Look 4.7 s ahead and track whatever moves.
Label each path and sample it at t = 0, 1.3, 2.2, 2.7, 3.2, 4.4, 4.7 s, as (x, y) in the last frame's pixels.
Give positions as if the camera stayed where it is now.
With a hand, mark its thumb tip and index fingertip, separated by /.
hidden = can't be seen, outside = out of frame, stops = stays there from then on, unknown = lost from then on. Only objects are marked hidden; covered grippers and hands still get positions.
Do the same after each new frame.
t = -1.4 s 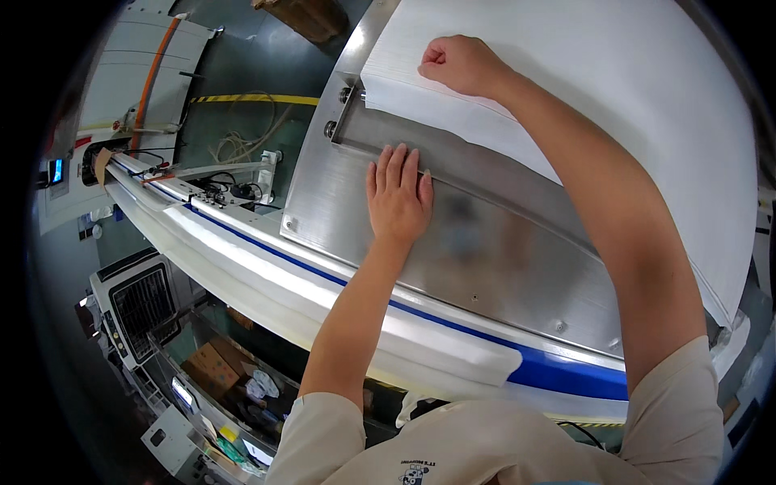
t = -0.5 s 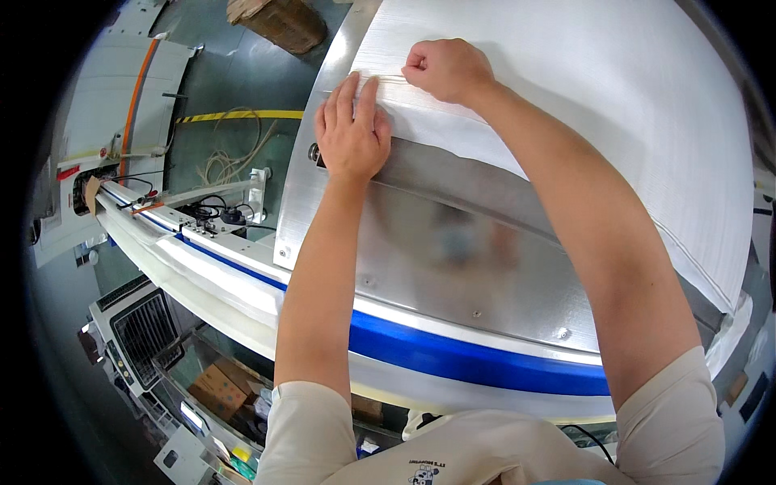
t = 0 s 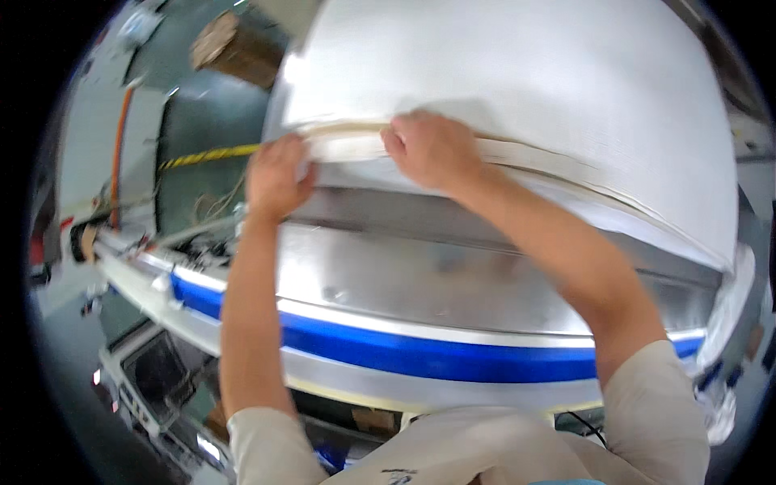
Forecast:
long white tissue stack: (497, 164) (622, 223) (599, 371) (613, 350) hidden hidden hidden
left hand: (307, 163)/(305, 145) (267, 142)/(263, 144) (275, 282)/(270, 258) (674, 352)/(720, 320) (507, 293)/(497, 251) (378, 201)/(360, 183) (378, 201)/(362, 181)
right hand: (392, 134)/(407, 138) (715, 263)/(714, 255) (698, 333)/(702, 324) (686, 346)/(677, 321) (726, 354)/(723, 352) (391, 129)/(398, 129) (336, 105)/(342, 103)

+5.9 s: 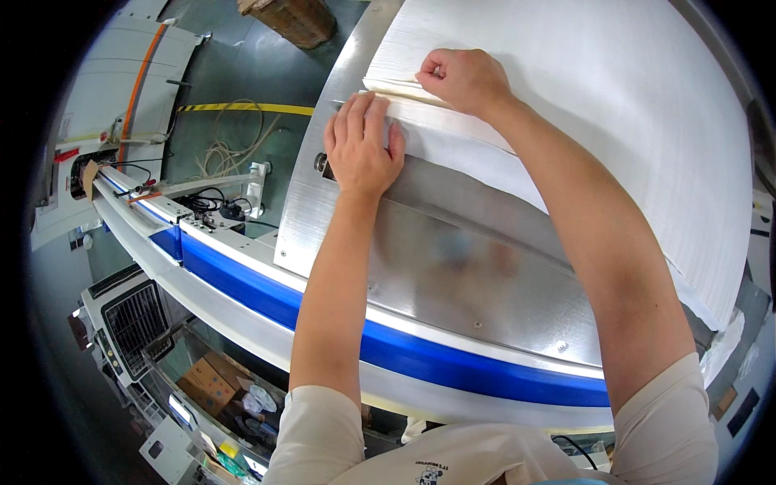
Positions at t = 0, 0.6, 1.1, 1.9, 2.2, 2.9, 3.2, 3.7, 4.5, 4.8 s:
long white tissue stack: (509, 164) (516, 165) (565, 216) (645, 273) (633, 273) (566, 362) (521, 387) (515, 379) (461, 361) (461, 361)
left hand: (392, 125)/(385, 100) (388, 134)/(388, 110) (364, 150)/(381, 118) (326, 112)/(331, 106) (305, 117)/(314, 108) (256, 261)/(264, 252) (279, 316)/(277, 311) (268, 265)/(265, 247) (370, 255)/(362, 236) (424, 211)/(418, 186)
right hand: (427, 77)/(431, 77) (425, 79)/(430, 79) (595, 207)/(595, 218) (709, 328)/(709, 323) (712, 333)/(713, 325) (694, 394)/(696, 385) (668, 408)/(668, 409) (653, 411)/(653, 411) (623, 399)/(624, 402) (623, 341)/(625, 342)

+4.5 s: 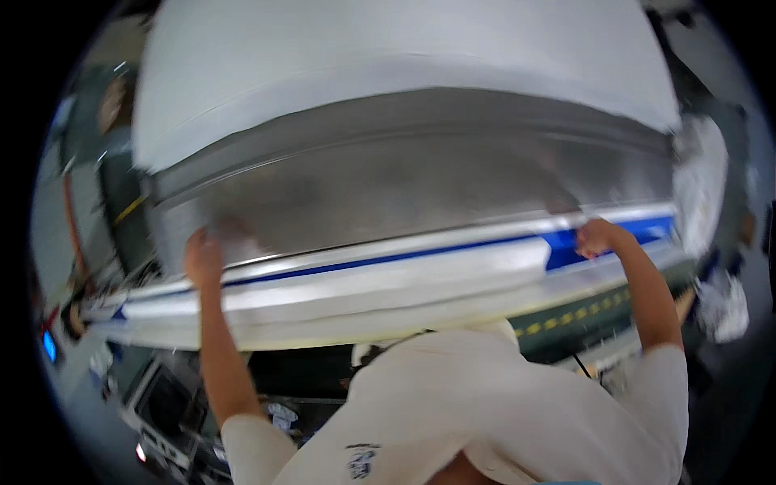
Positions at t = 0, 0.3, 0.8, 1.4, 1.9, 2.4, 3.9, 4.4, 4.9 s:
long white tissue stack: hidden hidden (252, 103) (252, 103) (254, 109) (330, 101) (439, 90) (435, 281) (395, 290)
left hand: (211, 238)/(202, 228) (209, 186)/(194, 174) (212, 169)/(198, 159) (186, 164)/(169, 154) (169, 150)/(156, 142) (162, 179)/(162, 148) (110, 214)/(116, 197) (181, 319)/(184, 314) (174, 298)/(170, 296)
right hand: (585, 254)/(590, 256) (501, 178)/(511, 179) (176, 117)/(182, 111) (172, 110)/(176, 106) (170, 108)/(177, 102) (323, 71)/(352, 80) (703, 162)/(699, 147) (672, 244)/(672, 241) (663, 250)/(663, 250)

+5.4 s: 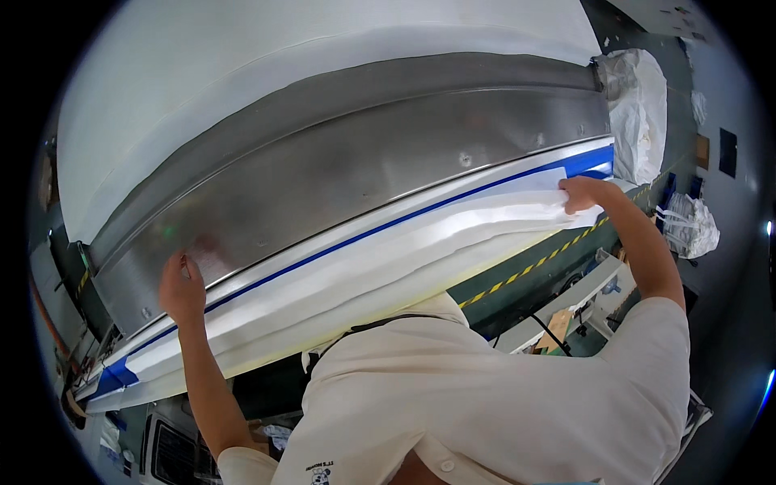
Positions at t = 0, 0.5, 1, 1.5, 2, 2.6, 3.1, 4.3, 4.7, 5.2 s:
long white tissue stack: (382, 261) (77, 362) (77, 362) (77, 362) (77, 362) (77, 362) hidden hidden hidden hidden
long white tissue stack: hidden hidden hidden (129, 167) (129, 167) (211, 132) (321, 76) (326, 189) (357, 273) (333, 285)
left hand: (185, 262)/(180, 252) (167, 276)/(161, 270) (137, 233)/(126, 227) (143, 227)/(132, 221) (103, 220)/(86, 213) (98, 246)/(89, 228) (91, 237)/(90, 227) (99, 341)/(100, 328) (157, 374)/(158, 370) (142, 344)/(137, 339)
right hand: (571, 211)/(565, 197) (531, 177)/(534, 171) (218, 139)/(231, 133) (88, 187)/(91, 180) (87, 183)/(91, 175) (159, 142)/(175, 131) (524, 28)/(536, 46) (639, 133)/(633, 119) (614, 182)/(613, 182) (619, 187)/(620, 187)

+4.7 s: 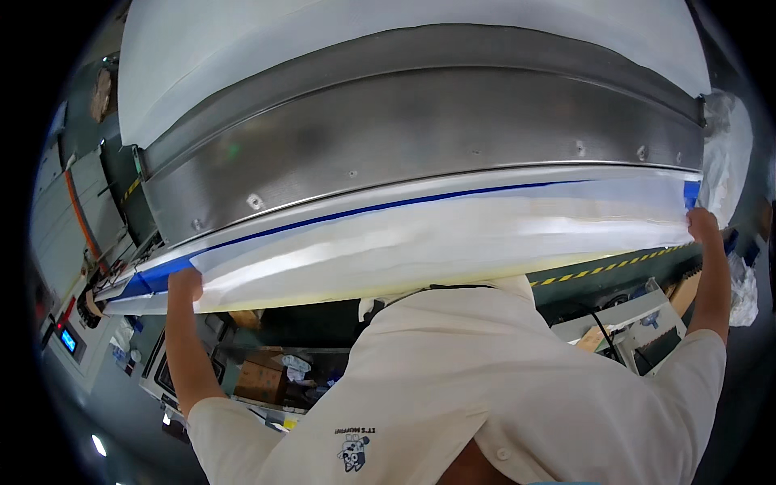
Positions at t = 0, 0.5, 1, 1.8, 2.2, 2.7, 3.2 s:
long white tissue stack: (436, 233) (407, 239) (485, 216) (488, 209) (404, 220) stops
left hand: (192, 291)/(194, 286) (184, 259)/(179, 253) (317, 169)/(319, 154) (291, 158)/(290, 148) (270, 157)/(265, 146) (206, 147)/(189, 143) (206, 146)/(192, 139)
right hand: (692, 221)/(691, 220) (695, 227)/(695, 227) (682, 233)/(682, 222) (681, 194)/(682, 188) (645, 145)/(646, 144) (324, 63)/(332, 59) (149, 99)/(155, 93)

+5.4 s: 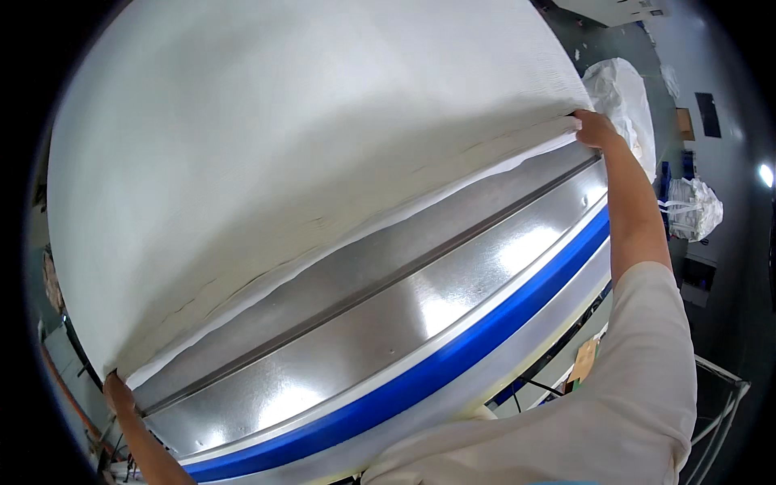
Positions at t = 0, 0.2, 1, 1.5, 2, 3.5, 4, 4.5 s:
long white tissue stack: (352, 221) (333, 236) (382, 387) (358, 398) (410, 348) (241, 459) stops
left hand: (116, 370)/(115, 365) (112, 375)/(113, 366) (191, 470)/(191, 464) (199, 461)/(197, 461) (201, 426)/(193, 417) (168, 376)/(155, 368) (166, 378)/(150, 370) (118, 358)/(104, 351)
right hand: (581, 126)/(574, 116) (593, 125)/(586, 115) (635, 231)/(632, 226) (619, 232)/(621, 233) (615, 256)/(613, 246) (121, 341)/(122, 331) (107, 328)/(109, 321) (105, 326)/(107, 320)

